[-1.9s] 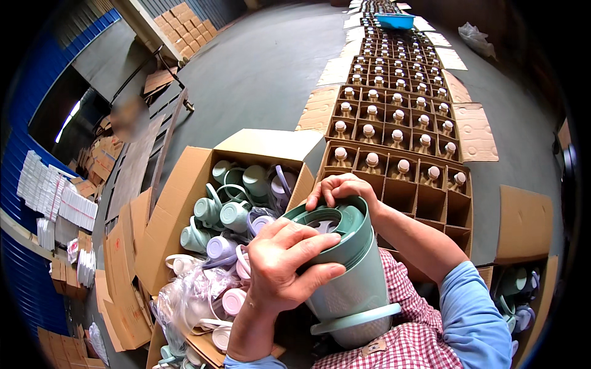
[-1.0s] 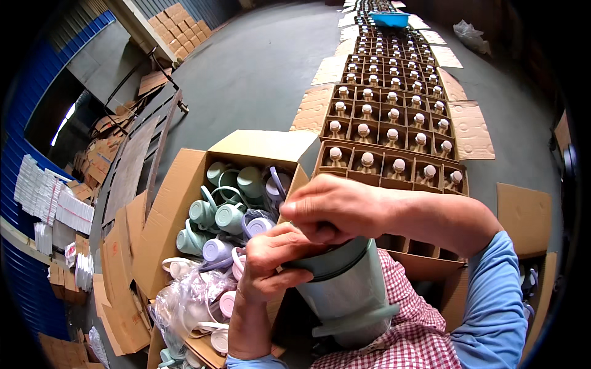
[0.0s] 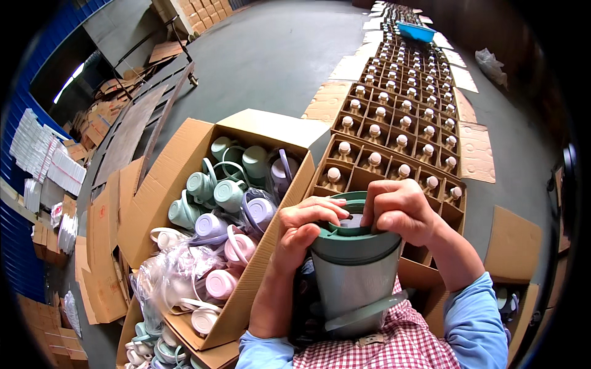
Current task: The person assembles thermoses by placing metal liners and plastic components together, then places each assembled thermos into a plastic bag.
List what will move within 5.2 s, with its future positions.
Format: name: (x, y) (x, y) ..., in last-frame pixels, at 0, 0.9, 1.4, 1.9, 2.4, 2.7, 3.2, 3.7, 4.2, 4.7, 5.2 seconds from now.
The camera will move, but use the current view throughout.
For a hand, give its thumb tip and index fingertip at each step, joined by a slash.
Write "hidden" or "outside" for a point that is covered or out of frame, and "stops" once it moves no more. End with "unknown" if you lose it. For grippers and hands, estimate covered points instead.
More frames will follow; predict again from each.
green thermos: (355, 277) (348, 284) (345, 276) (353, 271) (361, 277) (366, 279) (348, 274) (360, 296) (347, 288) (348, 281) (348, 281)
green thermos base cap: (353, 226) (338, 245) (342, 230) (352, 223) (366, 220) (369, 215) (344, 229) (327, 308) (342, 246) (336, 237) (336, 237)
clear plastic bag: (175, 275) (175, 275) (175, 275) (175, 275) (175, 275) (175, 275) (175, 275) (175, 275) (175, 275) (177, 268) (281, 192)
left hand: (318, 232)/(340, 224) (299, 256)/(323, 225) (329, 248)/(335, 234) (330, 254)/(334, 231) (367, 258)/(360, 229) (374, 253)/(366, 224) (322, 260)/(331, 237) (334, 221)/(347, 222) (305, 286)/(293, 278) (162, 259)/(162, 262) (243, 226)/(249, 204)
right hand: (376, 228)/(372, 227) (358, 70)/(379, 122) (384, 180)/(343, 197) (391, 202)/(336, 183) (405, 185)/(340, 183) (407, 172)/(336, 183) (389, 198)/(344, 222) (370, 276)/(354, 265) (359, 219)/(365, 209) (331, 147)/(336, 156) (331, 166)/(316, 170)

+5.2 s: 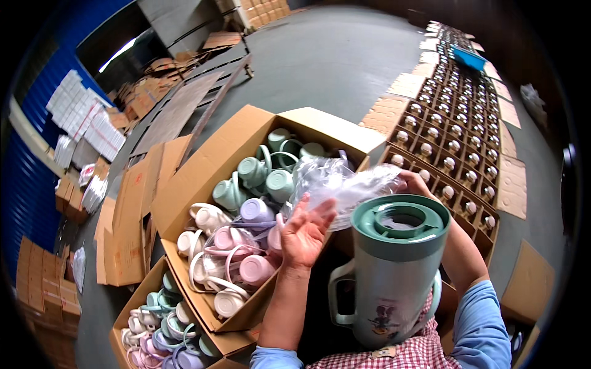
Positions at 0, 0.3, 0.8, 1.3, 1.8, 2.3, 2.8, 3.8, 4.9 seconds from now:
green thermos base cap: (401, 223) (401, 223) (401, 223) (401, 223) (420, 201) hidden hidden hidden hidden
clear plastic bag: (340, 189) (388, 222) (380, 208) (404, 208) (386, 240) (538, 287) hidden (515, 346) hidden
left hand: (304, 211)/(312, 193) (305, 242)/(348, 235) (302, 259)/(310, 267) (335, 273)/(338, 269) (363, 258)/(375, 251) outside/(494, 359) unknown
right hand: (393, 171)/(378, 173) (457, 264)/(454, 257) (429, 324)/(423, 318) (440, 317)/(434, 307) (421, 367)/(418, 357) unknown

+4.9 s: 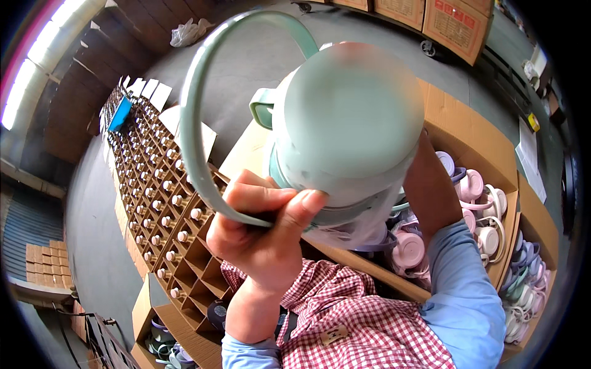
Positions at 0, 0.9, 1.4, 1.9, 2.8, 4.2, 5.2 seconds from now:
green thermos: (342, 148) (317, 199) stops
purple thermos: (371, 242) (365, 232) (369, 162) (180, 325) (170, 347) (165, 345) (165, 345)
purple thermos base cap: hidden hidden (258, 245) (132, 346) (149, 328) (150, 293) (135, 351)
shiny metal liner: (200, 211) (200, 211) (200, 211) (200, 211) (200, 211) (215, 205) (129, 300)
left hand: (318, 191)/(285, 201) (291, 232)/(289, 223) (312, 275)/(315, 269) (164, 335)/(157, 315) (146, 356)/(135, 323) (147, 310)/(145, 299) (137, 332)/(140, 323)
right hand: (329, 46)/(323, 55) (373, 242)/(374, 233) (534, 69)/(509, 71) (265, 293)/(267, 291) (147, 325)/(147, 312) (216, 205)/(203, 200) (113, 283)/(103, 263)

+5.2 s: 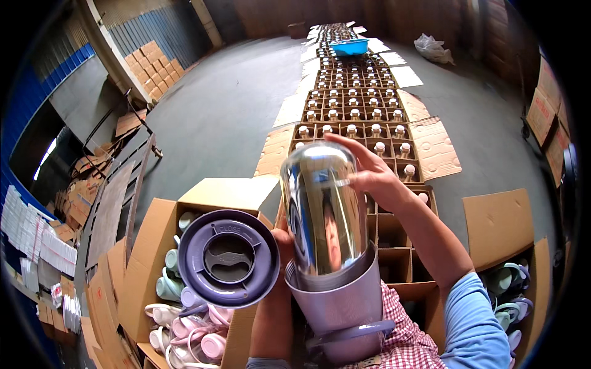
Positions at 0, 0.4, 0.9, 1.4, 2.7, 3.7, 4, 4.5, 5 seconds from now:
purple thermos: (342, 309) (342, 309) (342, 309) (342, 309) (345, 305) (338, 307) (338, 307) (343, 304) (354, 304)
purple thermos base cap: (228, 257) (238, 233) (275, 203) (277, 197) (334, 249) (323, 263) (321, 260) (326, 253) (331, 246)
shiny metal liner: (323, 210) (327, 276) (324, 281) (333, 273) hidden hidden hidden hidden hidden
left hand: (275, 247)/(292, 243) (242, 231)/(268, 201) (230, 213)/(243, 197) (254, 199)/(262, 194) (342, 283)/(334, 255) (291, 293)/(309, 259) (280, 288)/(309, 256) (345, 277)/(316, 261) (358, 279)/(342, 253)
right hand: (351, 180)/(326, 138) (345, 282)/(319, 258) (316, 290)/(330, 260) (301, 212)/(281, 184) (349, 219)/(330, 231) (301, 202)/(327, 229) (316, 215)/(319, 224) (337, 217)/(336, 242) (358, 188)/(318, 214)

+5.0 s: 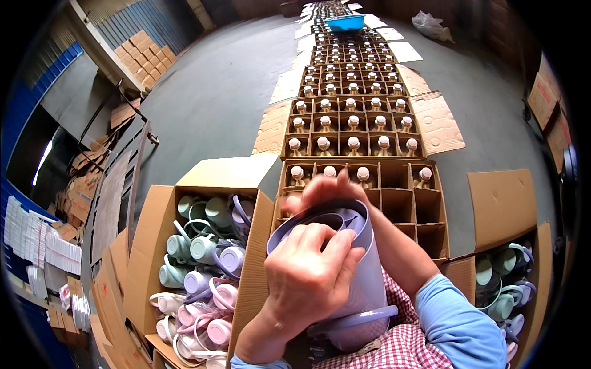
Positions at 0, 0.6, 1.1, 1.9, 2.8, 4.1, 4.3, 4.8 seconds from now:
purple thermos: (356, 286) (333, 287) (357, 291) (349, 293) (421, 297) (435, 299) (400, 287) (358, 285)
purple thermos base cap: (328, 226) (292, 238) (309, 225) (285, 239) (460, 263) (463, 258) (412, 237) (345, 235)
clear plastic bag: hidden hidden hidden hidden hidden (490, 312) (468, 306) (467, 309)
left hand: (359, 262)/(340, 234) (302, 272)/(306, 252) (362, 261)/(347, 241) (359, 264)/(345, 242) (334, 261)/(348, 257) (383, 269)/(386, 268) (339, 263)/(355, 255) (304, 274)/(309, 256)
right hand: (354, 162)/(312, 192) (362, 192)/(317, 213) (365, 164)/(318, 194) (349, 191)/(334, 222) (428, 238)/(424, 226) (501, 299)/(500, 299) (474, 316)/(475, 309) (471, 304)/(471, 306)

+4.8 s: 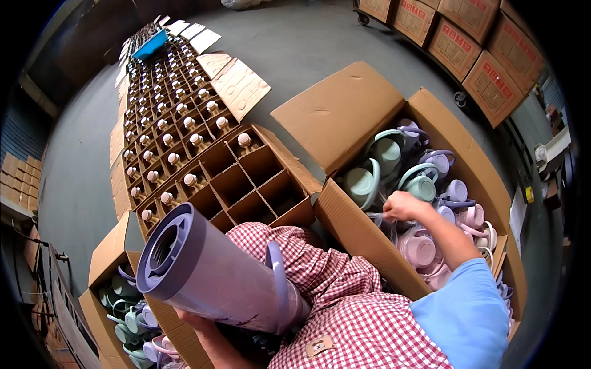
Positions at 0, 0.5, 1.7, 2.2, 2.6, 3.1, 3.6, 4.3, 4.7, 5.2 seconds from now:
purple thermos: (222, 279) (206, 300) (193, 306) (193, 306) (196, 297) (201, 284) (155, 251) (113, 261) (89, 283) (90, 305)
purple thermos base cap: (168, 249) (150, 286) (124, 298) (124, 298) (118, 291) (129, 307) (91, 276) (73, 287) (58, 312) (69, 339)
clear plastic bag: (383, 220) (387, 205) (158, 226) (135, 273) (161, 247) (146, 281) (141, 259) (106, 270) (82, 296) (87, 320)
green thermos: (139, 359) (139, 359) (139, 359) (139, 359) (139, 359) (139, 359) (139, 359) (133, 366) outside (168, 342)
left hand: (178, 294)/(178, 276) (179, 300)/(178, 287) (156, 256)/(158, 254) (157, 322)/(152, 323) (170, 303)/(170, 300) (187, 308)/(192, 309) (132, 333)/(125, 331) outside outside outside/(217, 368)
right hand: (384, 213)/(386, 214) (393, 223)/(400, 214) (133, 220)/(135, 219) (217, 301)/(211, 296) (250, 307)/(236, 303) (298, 316)/(299, 306) (239, 245)/(226, 230) (149, 241)/(146, 226) (109, 249)/(98, 245) (93, 269)/(83, 271)

